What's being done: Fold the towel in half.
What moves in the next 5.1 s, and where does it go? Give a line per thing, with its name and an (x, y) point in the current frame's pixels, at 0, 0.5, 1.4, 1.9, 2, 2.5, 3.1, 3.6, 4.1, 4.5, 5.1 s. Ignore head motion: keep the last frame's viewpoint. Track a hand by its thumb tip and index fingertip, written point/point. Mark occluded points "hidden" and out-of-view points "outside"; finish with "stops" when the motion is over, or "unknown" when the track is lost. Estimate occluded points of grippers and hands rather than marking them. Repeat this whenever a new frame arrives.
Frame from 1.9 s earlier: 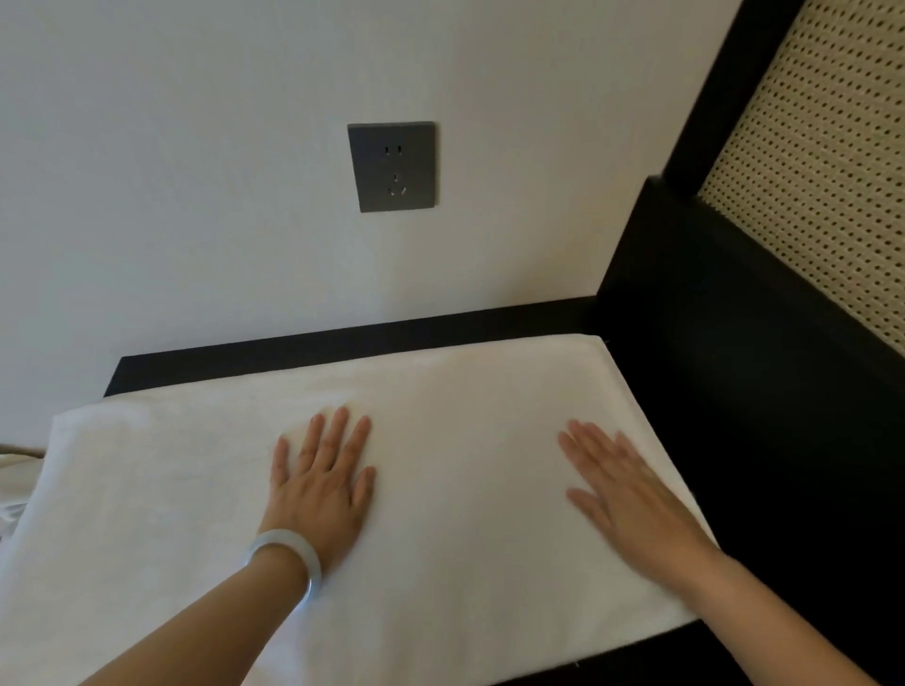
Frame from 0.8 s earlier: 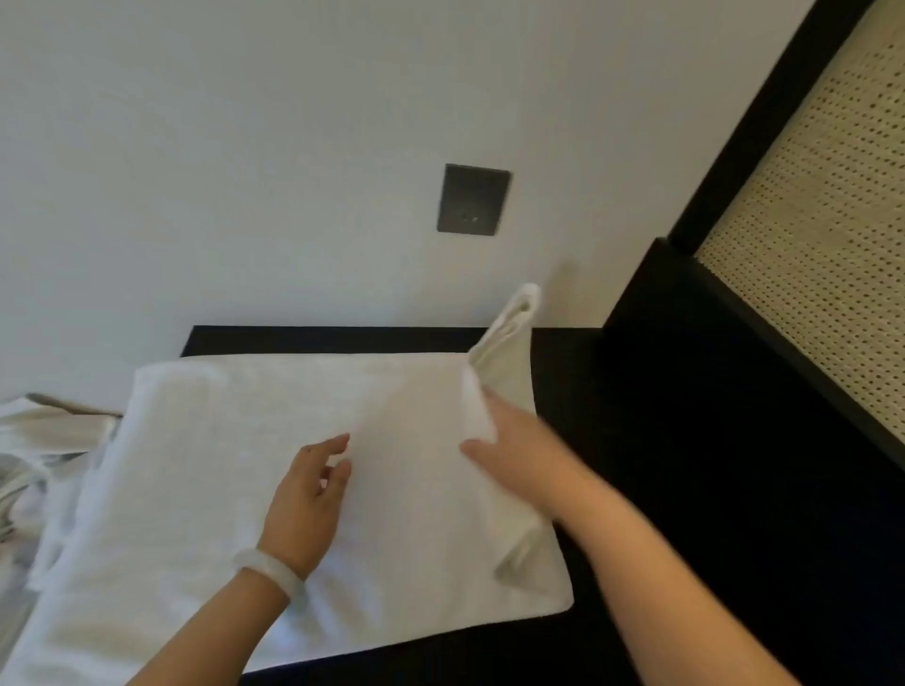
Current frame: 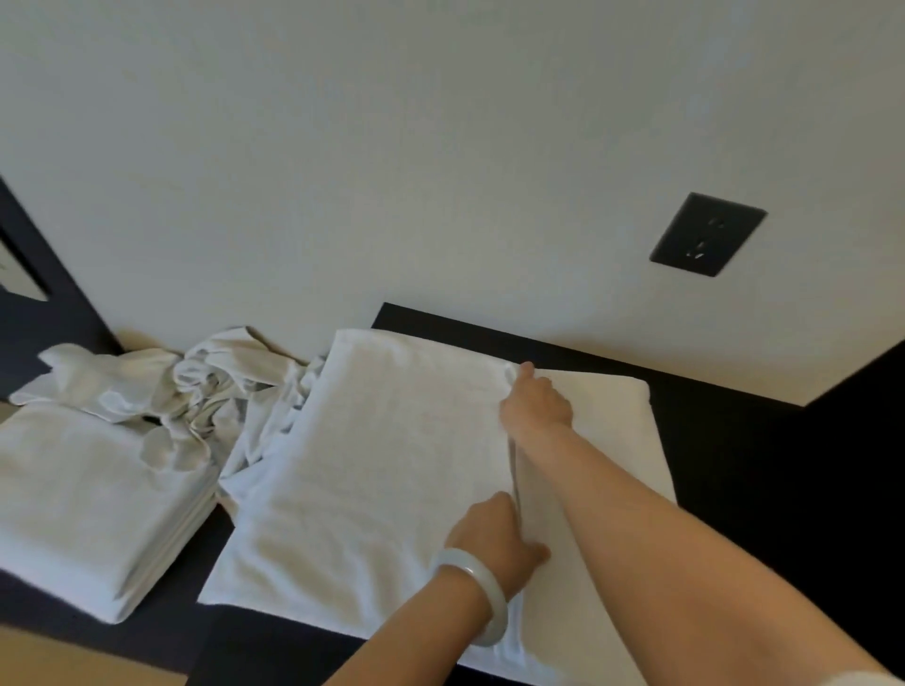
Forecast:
white towel (neatly folded): (445, 495) (442, 498) (581, 523) (585, 497) (589, 491) (577, 486) (608, 490) (619, 522) (642, 541) (627, 531) (635, 530)
left hand: (544, 541)/(520, 528) (458, 491)/(437, 448) (610, 452)/(582, 424) (637, 395)/(602, 396) (649, 392)/(629, 393) (633, 396)/(620, 404) (632, 436)/(618, 450) (699, 625)/(681, 620) (730, 629)/(723, 620) (686, 657)/(657, 650) (747, 591)/(715, 518)
right hand: (511, 397)/(533, 364) (535, 416)/(553, 379) (761, 430)/(748, 414) (715, 396)/(738, 422) (728, 395)/(767, 424) (710, 414)/(701, 396) (760, 490)/(739, 447) (781, 685)/(745, 582) outside/(889, 644) outside/(891, 663) (788, 614)/(810, 567)

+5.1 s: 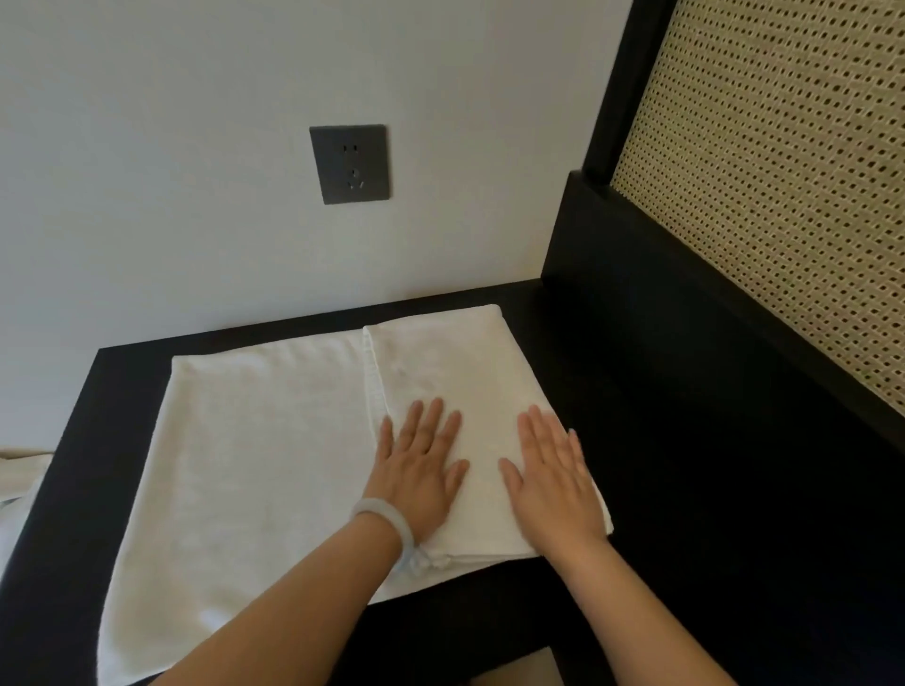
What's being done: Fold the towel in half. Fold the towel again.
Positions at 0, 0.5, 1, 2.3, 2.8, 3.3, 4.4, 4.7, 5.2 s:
white towel (neatly folded): (342, 460) (355, 450) (355, 450) (355, 450) (360, 456) (397, 453) (366, 460) (331, 500) (305, 498)
left hand: (468, 456)/(456, 407) (456, 457)/(452, 406) (438, 384)/(422, 350) (364, 417)/(353, 382) (173, 496)/(112, 491) (277, 410)/(280, 389) (403, 482)/(359, 427) (259, 501)/(244, 486) (135, 465)/(144, 476)
right hand: (510, 455)/(530, 408) (501, 453)/(519, 410) (452, 399)/(453, 358) (380, 372)/(387, 341) (362, 409)/(372, 367) (413, 369)/(411, 354) (401, 385)/(378, 380) (359, 397)/(350, 389) (425, 358)/(430, 366)

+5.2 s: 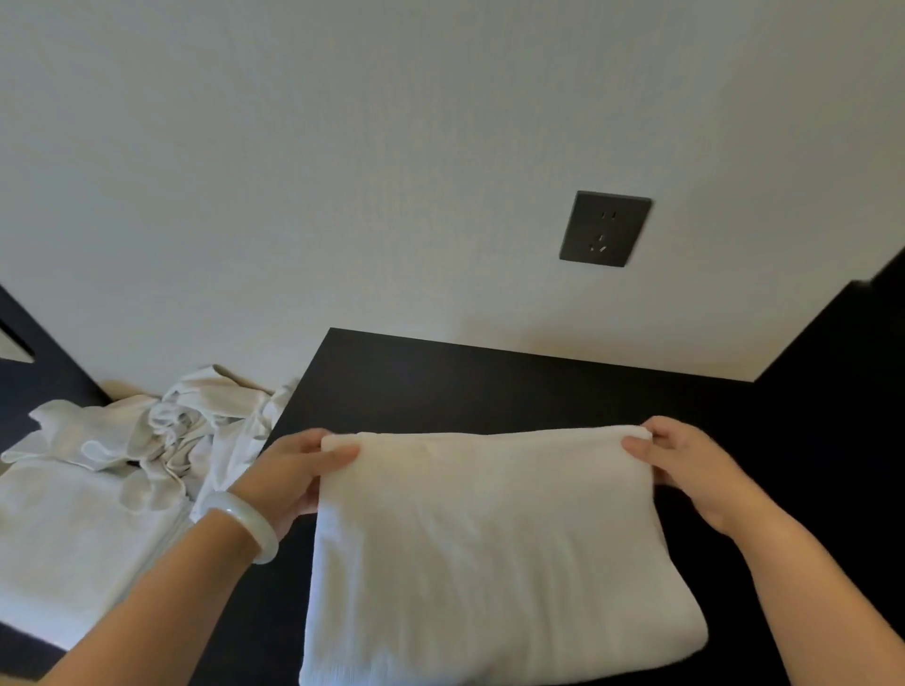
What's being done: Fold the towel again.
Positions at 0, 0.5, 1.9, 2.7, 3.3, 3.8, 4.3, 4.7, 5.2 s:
white towel (neatly folded): (495, 552) (506, 545) (486, 515) (483, 518) (481, 522) (480, 526) (472, 523) (475, 525) (485, 528)
left hand: (358, 451)/(356, 460) (360, 419)/(361, 429) (325, 545)/(323, 560) (362, 546)/(355, 488) (386, 528)/(374, 471) (455, 510)/(454, 453) (535, 539)/(544, 479) (528, 533)/(538, 473) (530, 533)/(540, 479)
right hand: (621, 441)/(624, 451) (626, 427)/(630, 435) (359, 454)/(367, 411) (380, 450)/(376, 413) (457, 497)/(480, 448) (561, 530)/(560, 483) (681, 600)/(657, 613) (700, 606)/(694, 629) (554, 571)/(560, 519)

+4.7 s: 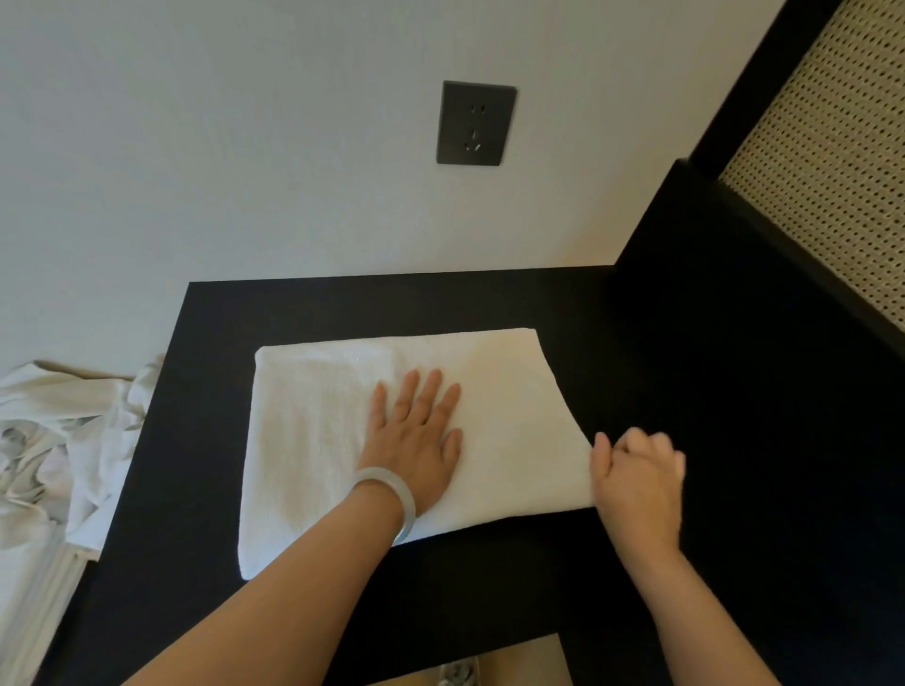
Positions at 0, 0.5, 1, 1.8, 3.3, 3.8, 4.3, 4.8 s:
white towel (neatly folded): (406, 438) (416, 439) (416, 439) (416, 439) (416, 439) (420, 438) (233, 474) outside
left hand: (458, 427)/(455, 376) (459, 429)/(458, 381) (319, 425)/(312, 382) (385, 360)/(373, 322) (270, 468)/(238, 425) (270, 419)/(256, 438) (37, 493)/(53, 486) outside
right hand: (601, 443)/(598, 463) (485, 454)/(482, 410) (494, 387)/(514, 350) (441, 328)/(440, 295) (554, 412)/(579, 391) (528, 388)/(538, 401) (324, 367)/(346, 350) outside

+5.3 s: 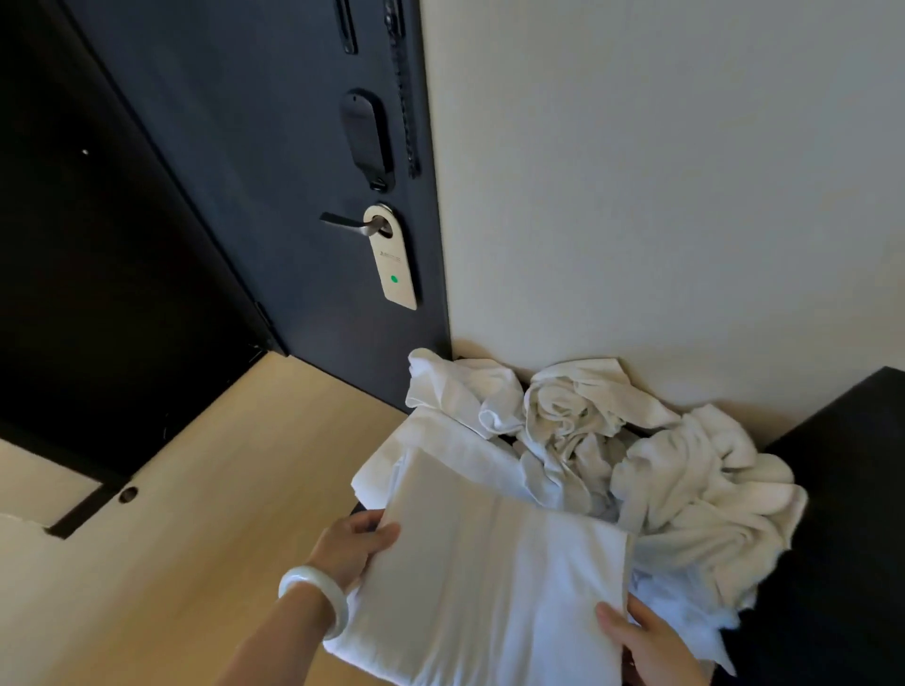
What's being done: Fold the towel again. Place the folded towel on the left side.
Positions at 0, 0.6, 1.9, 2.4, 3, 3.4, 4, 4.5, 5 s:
white towel (neatly folded): (488, 587) (467, 502) (538, 484) stops
white towel (crumpled): (704, 509) (704, 509) (704, 509) (704, 509) (694, 507) (726, 488) outside outside outside
left hand: (401, 532)/(403, 523) (400, 438)/(401, 438) (450, 492)/(465, 448) (473, 485)/(493, 450) (672, 479)/(658, 440) (758, 379)/(768, 384) outside outside outside
right hand: (593, 598)/(600, 575) (558, 531)/(563, 527) (497, 514)/(534, 487) (607, 501)/(647, 499) (693, 506)/(778, 503) (708, 452)/(768, 418) unknown

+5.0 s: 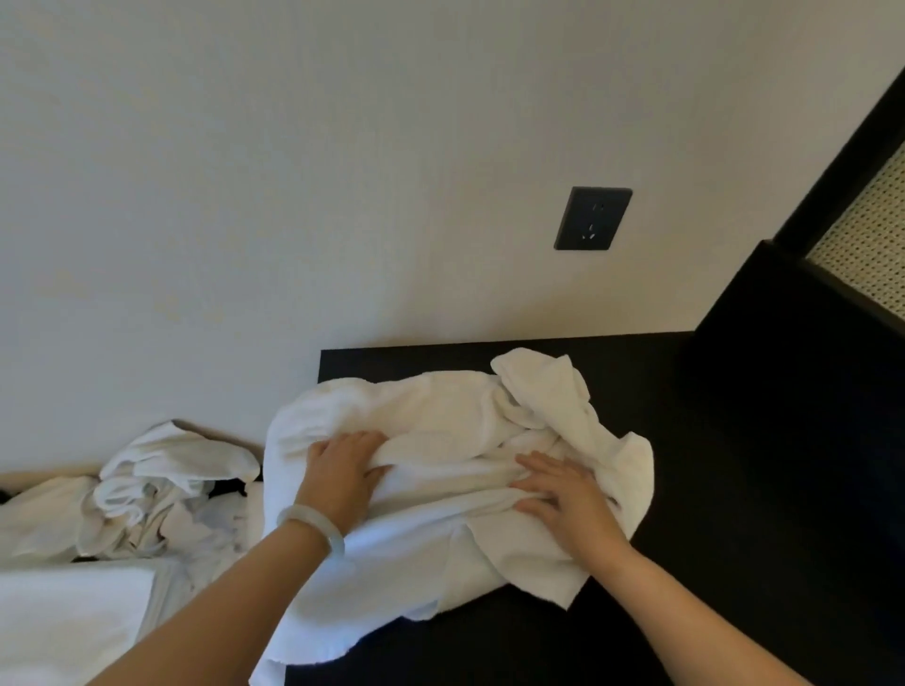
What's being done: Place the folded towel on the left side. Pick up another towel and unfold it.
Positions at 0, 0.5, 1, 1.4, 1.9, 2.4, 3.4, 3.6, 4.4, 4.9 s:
white towel (crumpled): (452, 488) (583, 400) (542, 430) (585, 418) (608, 413) (587, 425) (691, 362) (615, 399) (592, 427) (587, 436)
left hand: (395, 454)/(389, 437) (562, 296)/(548, 311) (498, 491)/(471, 425) (478, 365)/(488, 375) (421, 351)/(399, 331) (567, 487)/(546, 448) (723, 340)/(687, 308) (562, 395)/(561, 400) (531, 362)/(537, 368) (627, 494)/(609, 499)
right hand: (513, 497)/(504, 478) (713, 298)/(706, 292) (575, 506)/(575, 454) (683, 346)/(668, 346) (781, 264)/(779, 275) (631, 394)/(624, 366) (745, 155)/(773, 154) (686, 252)/(701, 255) (668, 359)/(673, 361) (681, 399)/(674, 395)

